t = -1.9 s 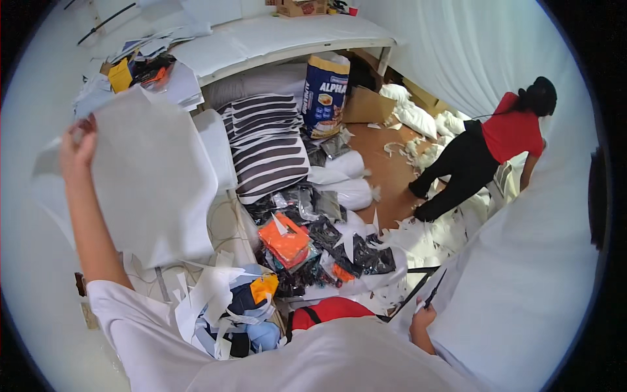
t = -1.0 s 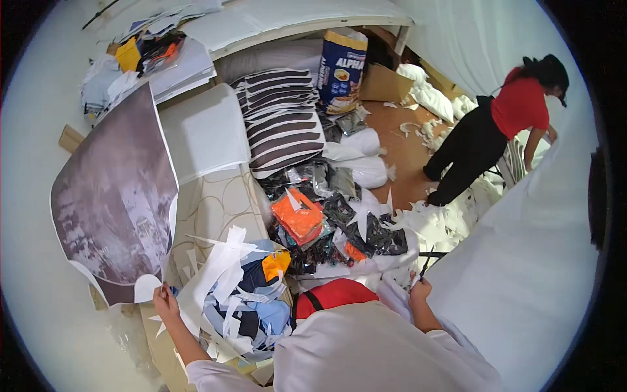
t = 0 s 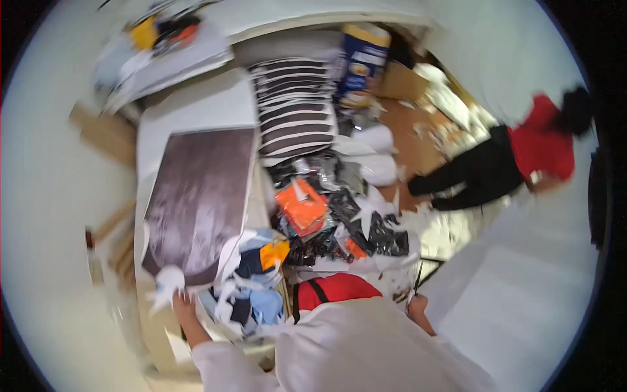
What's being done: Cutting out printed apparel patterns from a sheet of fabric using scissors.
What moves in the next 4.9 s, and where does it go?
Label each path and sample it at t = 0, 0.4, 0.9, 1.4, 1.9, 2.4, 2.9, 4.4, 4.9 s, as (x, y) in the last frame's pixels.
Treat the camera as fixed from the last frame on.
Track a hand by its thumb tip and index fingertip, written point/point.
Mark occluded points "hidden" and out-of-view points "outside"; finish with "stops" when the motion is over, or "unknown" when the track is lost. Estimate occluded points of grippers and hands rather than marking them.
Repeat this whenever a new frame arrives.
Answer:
black scissors with white-wrapped handle: (391, 305) (377, 305) (358, 304) (361, 349) (316, 387) outside outside (307, 384) (317, 381)
dark printed shirt panel: (199, 204) (178, 214) stops
left hand: (176, 292)/(176, 287) outside outside outside outside outside outside outside outside
right hand: (405, 290)/(406, 298) (405, 255)/(407, 258) (346, 308)/(352, 305) (355, 354)/(357, 349) (323, 390)/(318, 384) outside outside/(272, 391) (324, 385)/(315, 384) (330, 384)/(323, 382)

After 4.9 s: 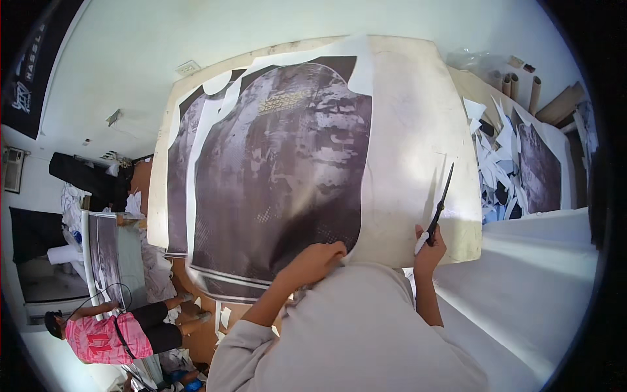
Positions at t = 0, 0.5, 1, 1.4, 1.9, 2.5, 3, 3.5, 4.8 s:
black scissors with white-wrapped handle: (439, 209) (437, 201) (440, 201) (436, 206) (451, 214) (411, 206) (406, 206) (410, 208) (389, 192)
dark printed shirt panel with yellow lettering: (279, 171) (276, 166) (273, 165) (215, 137) (312, 163) (321, 166) (320, 157) stops
left hand: (337, 259)/(341, 255) (320, 264)/(320, 243) (302, 242)/(297, 232) (209, 196)/(208, 198) (371, 263)/(373, 258) (313, 240)/(312, 223) (379, 194)/(378, 173) (381, 198)/(378, 173) (371, 192)/(377, 178)
right hand: (421, 230)/(425, 221) (419, 222)/(424, 215) (424, 221)/(427, 213) (421, 227)/(423, 221) (433, 234)/(432, 231) (409, 223)/(405, 232) (400, 224)/(400, 233) (406, 229)/(404, 230) (377, 199)/(372, 204)

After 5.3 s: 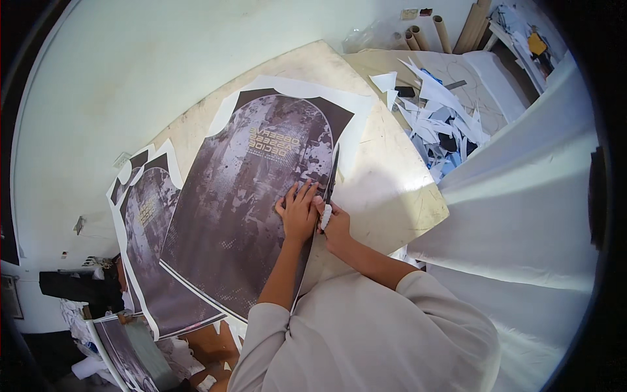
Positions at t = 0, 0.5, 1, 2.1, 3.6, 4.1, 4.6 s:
black scissors with white-wrapped handle: (330, 186) (329, 176) (332, 161) (366, 135) (344, 209) (338, 204) (333, 189)
dark printed shirt panel with yellow lettering: (250, 196) (248, 195) (245, 194) (256, 197) (219, 214) stops
left hand: (316, 200)/(314, 185) (306, 201)/(306, 186) (303, 202)/(303, 186) (321, 214)/(318, 199) (326, 214)/(318, 190) (327, 217)/(327, 199) (328, 219)/(328, 200)
right hand: (318, 198)/(314, 205) (317, 183)/(312, 192) (320, 166)/(317, 180) (358, 140)/(364, 151) (351, 236)/(352, 240) (342, 225)/(345, 234) (335, 207)/(337, 214)

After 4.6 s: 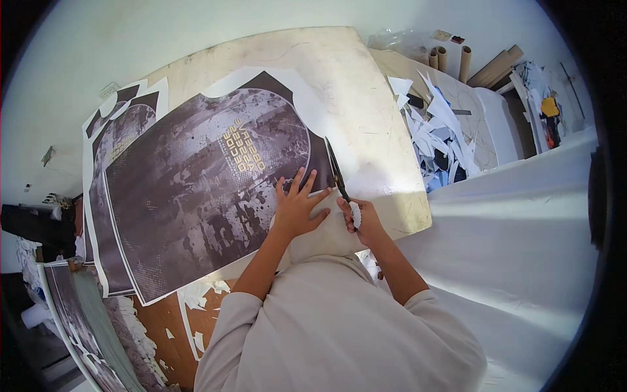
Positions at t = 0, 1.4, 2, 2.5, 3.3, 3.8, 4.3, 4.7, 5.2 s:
black scissors with white-wrapped handle: (339, 181) (310, 100) (320, 96) (375, 168) (344, 195) (340, 198) (323, 187) (309, 186) (290, 176)
dark printed shirt panel with yellow lettering: (208, 181) (205, 182) (208, 177) (172, 196) (193, 170) (194, 173) (195, 180) (198, 173) (192, 178)
left hand: (326, 210)/(330, 191) (329, 211)/(330, 197) (324, 220)/(324, 207) (259, 219)/(249, 208) (299, 213)/(302, 199) (310, 215)/(315, 197) (314, 212)/(316, 195) (309, 218)/(310, 201) (290, 211)/(287, 191)
right hand: (338, 200)/(337, 207) (310, 105)/(323, 114) (319, 105)/(329, 112) (379, 196)/(379, 189) (367, 218)/(360, 211) (361, 224)/(356, 216) (340, 211)/(340, 212) (319, 207)/(324, 214) (295, 194)/(306, 206)

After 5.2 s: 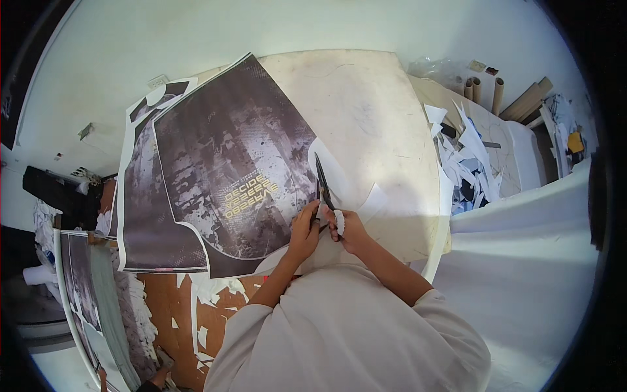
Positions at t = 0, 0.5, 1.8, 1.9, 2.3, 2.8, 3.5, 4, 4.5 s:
black scissors with white-wrapped handle: (324, 190) (315, 179) (438, 235) (443, 242) (416, 202) (413, 213) (417, 224) (404, 211) (331, 198)
dark printed shirt panel with yellow lettering: (235, 167) (232, 170) (223, 161) (236, 163) (297, 153) (363, 143) (473, 156) stops
dark printed shirt panel with yellow lettering: (145, 196) (145, 196) (145, 196) (145, 196) (145, 196) (145, 196) (145, 196) (174, 179) (190, 148)
left hand: (314, 223)/(317, 204) (309, 219)/(309, 200) (379, 254)/(389, 240) (321, 224)/(310, 202) (272, 245)/(270, 227) (283, 208)/(280, 186) (310, 191)/(306, 171) (216, 238)/(200, 228) (219, 234)/(212, 217)
right hand: (324, 208)/(330, 221) (310, 193)/(314, 207) (418, 255)/(420, 249) (421, 260)/(425, 253) (400, 229)/(404, 220) (393, 236)/(401, 227) (398, 248)/(404, 238) (398, 235)/(396, 231) (325, 222)/(328, 218)

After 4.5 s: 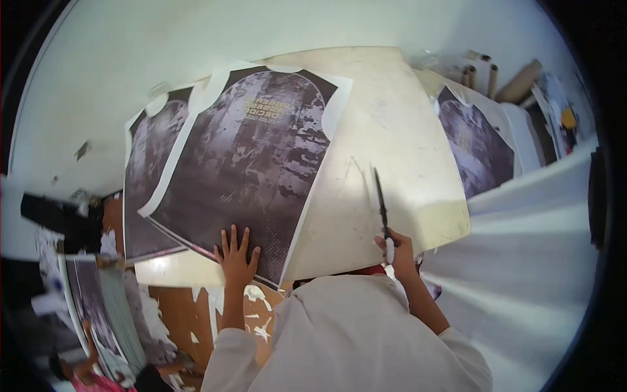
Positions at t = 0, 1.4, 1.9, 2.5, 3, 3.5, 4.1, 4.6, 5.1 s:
black scissors with white-wrapped handle: (383, 213) (326, 161) (321, 139) (320, 116) (345, 109) (355, 174) (335, 179) (328, 171) (324, 157)
dark printed shirt panel with yellow lettering: (250, 167) (248, 135) (248, 125) (251, 114) (253, 114) (225, 127) (215, 148) stops
left hand: (259, 250)/(248, 231) (306, 193)/(299, 171) (304, 195)/(297, 173) (302, 198)/(296, 176) (291, 208)/(286, 191) (297, 163)/(292, 149) (307, 173)/(306, 158) (310, 174)/(309, 158) (311, 177)/(310, 161)
right hand: (379, 237)/(378, 232) (316, 173)/(316, 184) (311, 150)/(311, 165) (307, 120)/(303, 132) (337, 112)/(341, 125) (366, 193)/(361, 195) (342, 198)/(338, 203) (330, 189)/(328, 195) (326, 173)/(326, 179)

